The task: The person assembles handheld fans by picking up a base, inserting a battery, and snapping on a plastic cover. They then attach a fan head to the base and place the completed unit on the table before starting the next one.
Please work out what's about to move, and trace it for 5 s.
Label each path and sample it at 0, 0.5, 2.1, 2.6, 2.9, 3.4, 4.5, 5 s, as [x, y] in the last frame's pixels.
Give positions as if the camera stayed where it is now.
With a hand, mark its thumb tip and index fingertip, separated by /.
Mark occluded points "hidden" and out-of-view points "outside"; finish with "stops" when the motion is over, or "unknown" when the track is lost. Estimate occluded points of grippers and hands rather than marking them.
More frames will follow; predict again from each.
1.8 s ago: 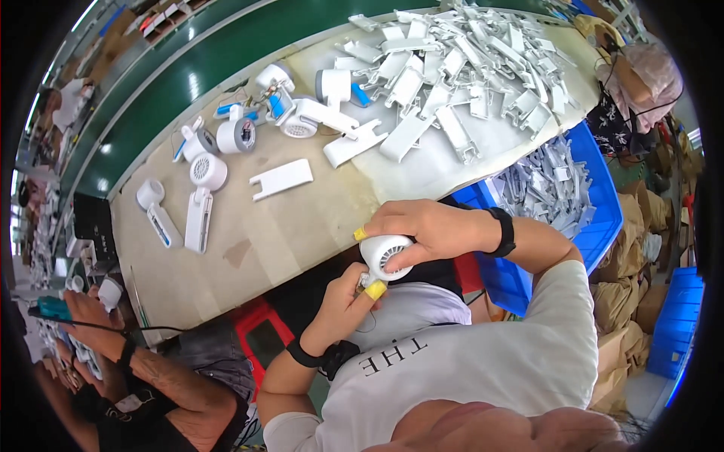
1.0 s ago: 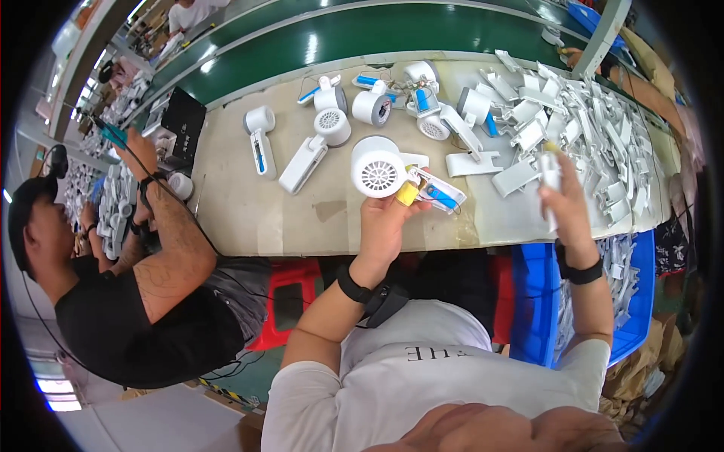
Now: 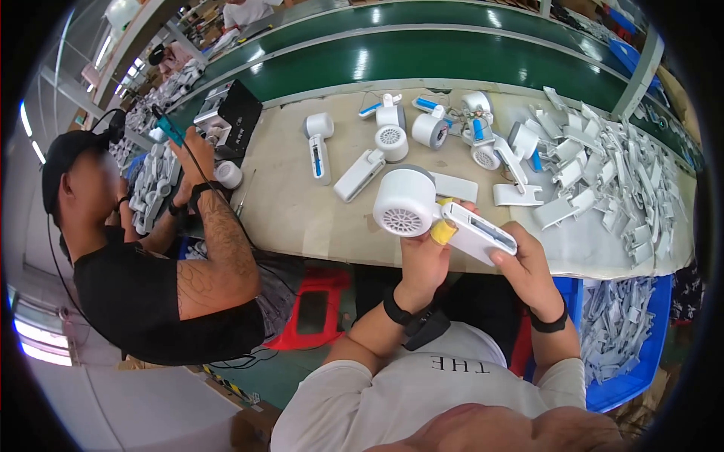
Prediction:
white handheld fan: [439, 217] [351, 179] [278, 178] [278, 178] [278, 178] [278, 178] hidden hidden
white handheld fan: [516, 150] [516, 150] [482, 215] [480, 244] [487, 241] [486, 246] [509, 236] [503, 223]
white plastic handle cover: [477, 241] [384, 204] [280, 198] [280, 198] [280, 198] hidden hidden hidden
left hand: [448, 221]/[448, 197] [356, 186]/[349, 173] [474, 205]/[486, 191] [459, 211]/[476, 217] [463, 211]/[473, 217] [462, 218]/[474, 228] [476, 254]/[474, 242] [481, 257]/[475, 235]
right hand: [489, 256]/[494, 246] [473, 250]/[479, 231] [543, 236]/[491, 182] [527, 248]/[504, 204] [514, 256]/[512, 204] [513, 273]/[510, 220] [533, 224]/[536, 210] [522, 239]/[510, 190]

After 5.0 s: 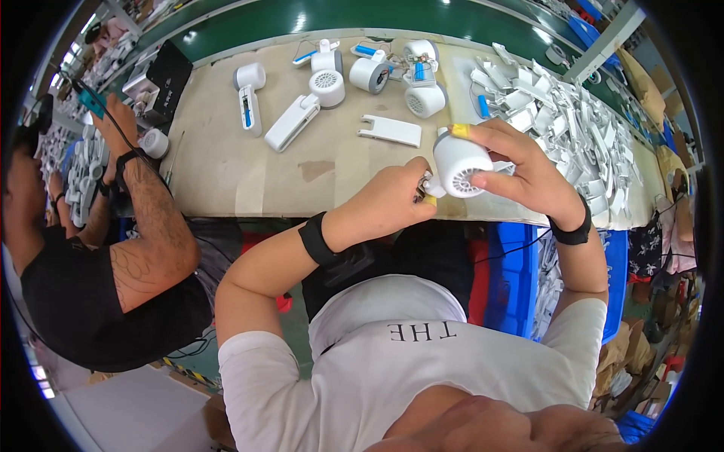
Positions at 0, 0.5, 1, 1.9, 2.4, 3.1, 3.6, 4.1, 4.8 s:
white handheld fan: [451, 172] [437, 177] [400, 148] [381, 138] [370, 154] [371, 156] [329, 135] [218, 121] [206, 136]
white handheld fan: [420, 62] [420, 62] [420, 62] [420, 62] [420, 62] [420, 62] [420, 62] [420, 62] [451, 89]
white plastic handle cover: [507, 158] [507, 158] [501, 163] [458, 166] [414, 163] [412, 171] [367, 161] [276, 155] [199, 156]
left hand: [432, 204]/[423, 182] [419, 213]/[419, 195] [392, 151]/[408, 151] [380, 147]/[383, 130] [377, 165]/[371, 138] [383, 158]/[377, 129] [332, 138]/[330, 116] [212, 134]/[200, 120] [421, 95]/[431, 92]
right hand: [479, 181]/[464, 131] [453, 173]/[445, 136] [518, 166]/[500, 146] [454, 184]/[458, 150] [416, 181]/[413, 139] [425, 182]/[422, 172] [382, 191]/[393, 178] [440, 68]/[420, 40] [460, 82]/[443, 35]

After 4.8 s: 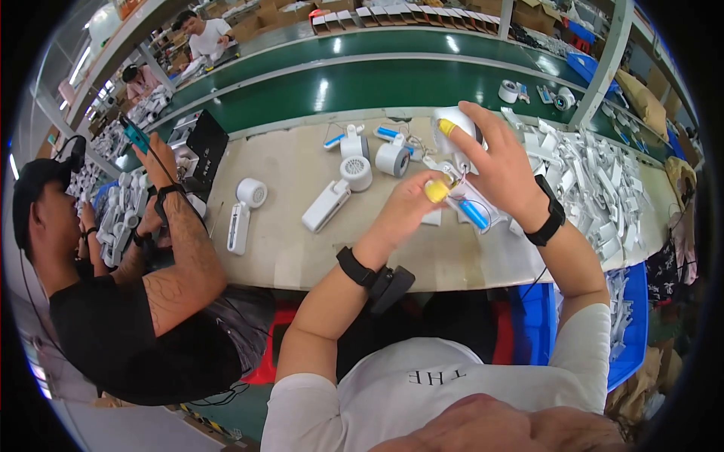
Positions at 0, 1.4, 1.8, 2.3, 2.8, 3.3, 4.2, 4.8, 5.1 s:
white handheld fan: [464, 169] [466, 249] [466, 252] [459, 275] [400, 240] [393, 229] [390, 238] [392, 233] [397, 242]
white plastic handle cover: [479, 211] [479, 211] [479, 211] [479, 211] [478, 211] [473, 221] [433, 263] [438, 248] [432, 249]
left hand: [437, 182]/[446, 176] [442, 269]/[442, 257] [445, 280]/[435, 263] [446, 302]/[444, 290] [401, 252]/[414, 241] [400, 236]/[407, 221] [399, 241]/[401, 219] [401, 237]/[402, 217] [408, 243]/[401, 221]
right hand: [471, 163]/[452, 126] [492, 236]/[495, 222] [492, 264]/[481, 218] [472, 274]/[459, 243] [489, 222]/[483, 200] [487, 231]/[480, 217] [442, 276]/[434, 243] [446, 265]/[442, 233] [435, 261]/[429, 234]

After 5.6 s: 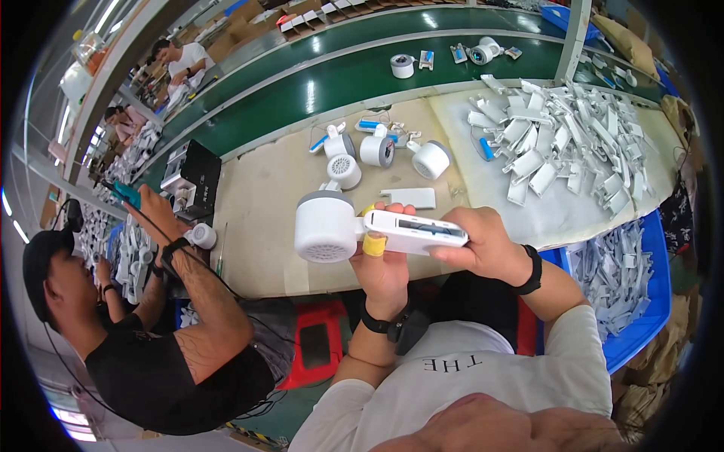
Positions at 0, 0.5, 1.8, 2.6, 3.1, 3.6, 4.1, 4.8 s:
white handheld fan: [371, 229] [267, 195] [266, 212] stops
white handheld fan: [411, 64] [411, 64] [433, 179] [464, 179] [466, 225] [414, 199] [414, 180] [387, 189]
white plastic handle cover: [415, 236] hidden [265, 229] stops
white plastic handle cover: hidden hidden hidden hidden [524, 152] [518, 184] [474, 177] [426, 185]
left hand: [372, 230]/[374, 203] [278, 216]/[263, 208] [407, 142]/[430, 136] [439, 198]/[433, 186] [449, 252]/[442, 236] [418, 202]/[432, 197] [417, 184]/[421, 173] [391, 186]/[386, 165]
right hand: [433, 255]/[441, 233] [425, 96]/[424, 94] [459, 189]/[465, 133] [486, 168]/[477, 148] [480, 223]/[460, 191] [529, 186]/[516, 168] [475, 202]/[469, 156] [443, 202]/[440, 198]

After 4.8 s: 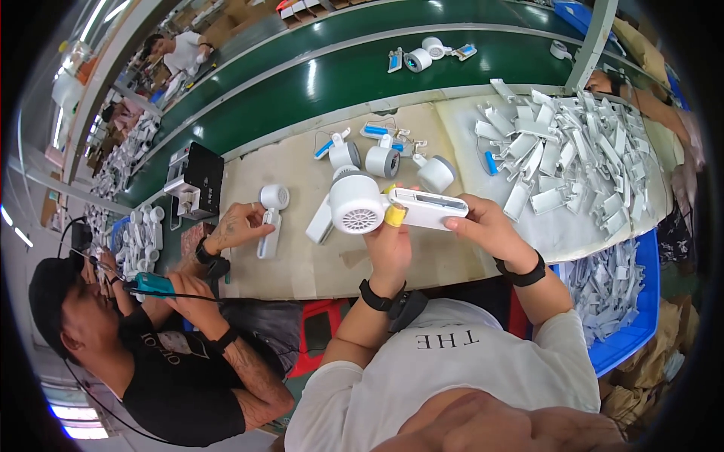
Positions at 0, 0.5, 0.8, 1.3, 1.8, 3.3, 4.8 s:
white handheld fan: [390, 207] [332, 186] [268, 215] stops
white handheld fan: [408, 60] [408, 60] [394, 56] [352, 86] [394, 209] [439, 234] [407, 205]
white plastic handle cover: [429, 212] [359, 204] [314, 218] [263, 236] stops
left hand: [395, 208]/[390, 183] [336, 192]/[326, 177] [273, 231]/[259, 220] [303, 166]/[310, 151] [383, 193]/[400, 177] [431, 238]/[434, 230] [408, 221]/[417, 208]
right hand: [444, 224]/[441, 216] [422, 197]/[427, 186] [399, 71]/[406, 51] [402, 99]/[375, 72] [458, 191]/[441, 153] [486, 219]/[480, 197] [504, 202]/[506, 182]

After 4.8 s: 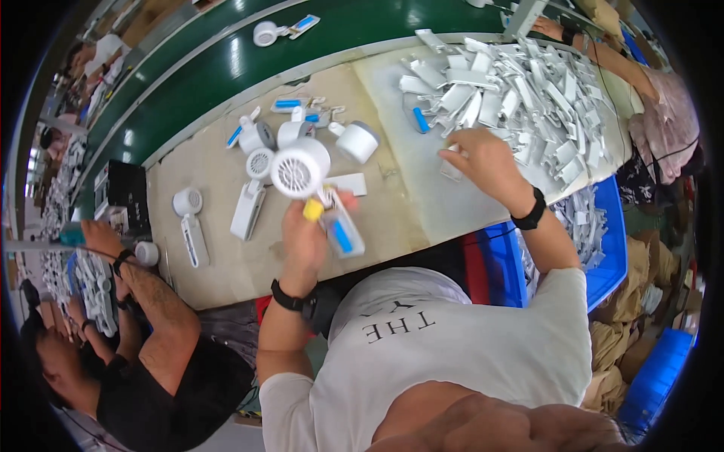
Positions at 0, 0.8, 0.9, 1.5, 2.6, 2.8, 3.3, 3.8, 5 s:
white handheld fan: [317, 193] [328, 172] [328, 171] [319, 190] [196, 197] [207, 194] [201, 203] stops
white handheld fan: [283, 31] [283, 31] [283, 31] [283, 31] [283, 31] [208, 51] [166, 119] [270, 239] [382, 203]
white plastic handle cover: [455, 165] [440, 152] [437, 159] [364, 187] hidden hidden [199, 223] stops
left hand: [332, 202]/[341, 185] [336, 178]/[337, 157] [336, 177]/[338, 156] [333, 186]/[325, 163] [207, 209]/[193, 206] [217, 209]/[196, 204] [234, 178]/[244, 158] [316, 169]/[322, 151] [387, 214]/[379, 198]
right hand: [442, 164]/[442, 141] [457, 171]/[449, 138] [449, 178]/[440, 143] [375, 203]/[357, 171] [285, 74]/[275, 59] [263, 56]/[252, 39] [268, 119]/[272, 94] [399, 203]/[395, 138] [446, 154]/[434, 157]

